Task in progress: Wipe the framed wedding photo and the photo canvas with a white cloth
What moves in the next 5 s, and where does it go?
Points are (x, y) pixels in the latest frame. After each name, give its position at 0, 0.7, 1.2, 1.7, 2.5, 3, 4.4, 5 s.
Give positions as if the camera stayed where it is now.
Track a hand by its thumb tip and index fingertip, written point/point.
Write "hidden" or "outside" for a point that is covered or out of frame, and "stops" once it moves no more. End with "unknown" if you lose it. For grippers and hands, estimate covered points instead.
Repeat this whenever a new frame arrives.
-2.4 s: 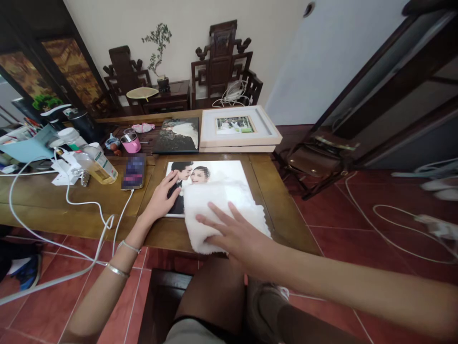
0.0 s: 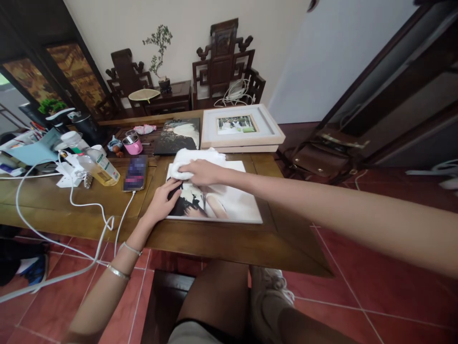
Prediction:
white cloth: (198, 164) (245, 173) (235, 179) (243, 201) (241, 189) (219, 182) (221, 202) (213, 163)
right hand: (192, 179)/(179, 175) (251, 194)/(225, 186) (246, 201)/(218, 196) (244, 230)/(219, 222) (246, 212)/(220, 202) (226, 204)/(201, 199) (223, 232)/(198, 221) (212, 179)/(194, 173)

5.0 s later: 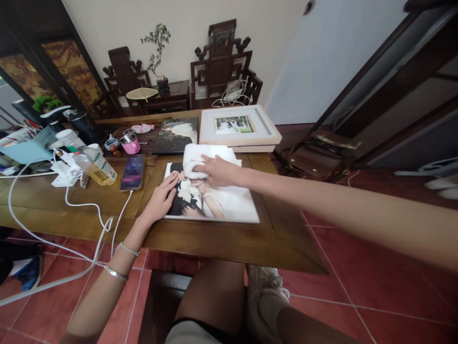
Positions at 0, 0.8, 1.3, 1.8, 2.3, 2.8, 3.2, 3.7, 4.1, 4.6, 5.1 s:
white cloth: (211, 162) (223, 171) (196, 193) (208, 183) (185, 164) (241, 178) (227, 207) (239, 171) (226, 207) (245, 173) (226, 185)
left hand: (178, 189)/(184, 176) (178, 189)/(184, 176) (166, 183)/(174, 169) (178, 188)/(183, 176) (180, 190)/(184, 180) stops
right hand: (209, 178)/(192, 173) (224, 193)/(203, 185) (201, 219)/(178, 218) (220, 203)/(199, 204) (186, 177)/(172, 176) (247, 200)/(222, 193) (241, 237)/(212, 232) (246, 192)/(222, 185) (240, 235)/(212, 231) (249, 194)/(227, 186) (238, 207)/(215, 204)

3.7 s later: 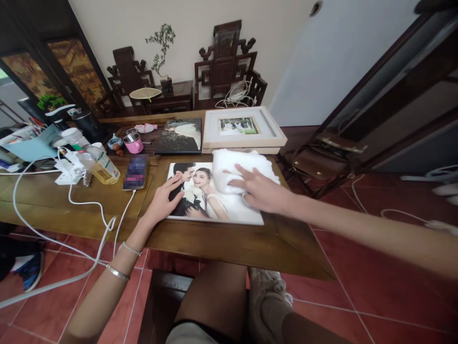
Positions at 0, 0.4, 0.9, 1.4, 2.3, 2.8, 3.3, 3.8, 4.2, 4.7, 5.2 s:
white cloth: (243, 172) (230, 209) (249, 174) (230, 187) (232, 189) (246, 192) (227, 182) (236, 193) (225, 203) (226, 170) (223, 213)
right hand: (250, 193)/(226, 186) (244, 237)/(216, 232) (254, 196)/(231, 188) (242, 208)/(219, 205) (245, 215)/(220, 210) (247, 218)/(225, 208) (228, 205)/(208, 196) (229, 223)/(211, 208) (221, 235)/(200, 220) (219, 191)/(204, 180) (218, 246)/(195, 231)

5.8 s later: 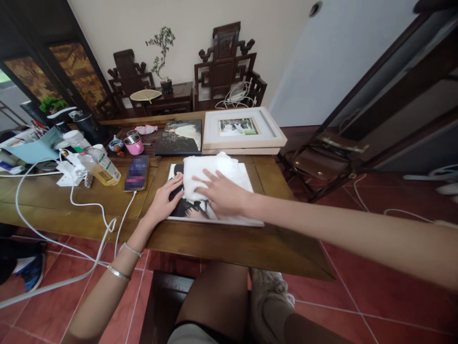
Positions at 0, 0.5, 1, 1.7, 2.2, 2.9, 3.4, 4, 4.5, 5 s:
white cloth: (213, 178) (220, 189) (254, 183) (199, 191) (241, 191) (209, 165) (240, 220) (248, 177) (232, 176) (235, 212)
left hand: (185, 191)/(188, 180) (183, 191)/(188, 180) (184, 191)/(188, 179) (170, 184)/(173, 168) (185, 192)/(189, 182) stops
right hand: (211, 201)/(194, 191) (220, 216)/(200, 205) (246, 204)/(227, 192) (195, 218)/(179, 210) (235, 209)/(217, 204) (206, 179)/(193, 177) (245, 252)/(220, 241) (253, 198)/(232, 191) (240, 198)/(218, 191) (233, 249)/(210, 232)

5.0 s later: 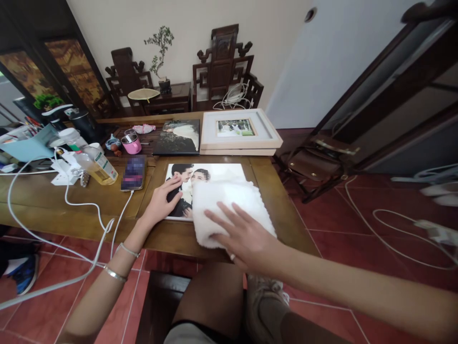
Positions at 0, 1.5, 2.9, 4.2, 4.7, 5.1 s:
white cloth: (232, 212) (195, 187) (238, 169) (233, 219) (231, 177) (221, 194)
left hand: (184, 193)/(186, 181) (169, 184)/(173, 169) (184, 195)/(186, 184) (185, 195)/(186, 180) (182, 192)/(186, 179) (182, 192)/(186, 179)
right hand: (229, 248)/(206, 232) (194, 211)/(179, 204) (237, 187)/(222, 182) (231, 260)/(205, 243) (229, 201)/(211, 191) (217, 222)/(196, 211)

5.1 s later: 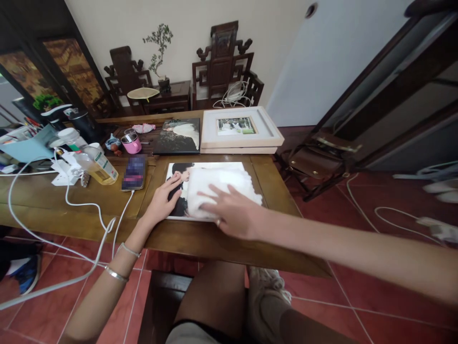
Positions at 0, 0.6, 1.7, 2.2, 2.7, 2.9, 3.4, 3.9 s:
white cloth: (222, 193) (220, 210) (217, 185) (217, 189) (230, 170) (206, 178) (219, 185) (198, 166)
left hand: (183, 190)/(187, 178) (183, 190)/(187, 178) (183, 190)/(187, 178) (183, 190)/(186, 177) (183, 189)/(186, 177) (173, 182)/(176, 168) (183, 190)/(187, 179) (185, 193)/(187, 184)
right hand: (219, 220)/(198, 210) (215, 242)/(193, 229) (214, 212)/(195, 202) (211, 217)/(193, 206) (218, 190)/(207, 179) (202, 203)/(186, 193) (218, 208)/(204, 203) (199, 180)/(184, 178)

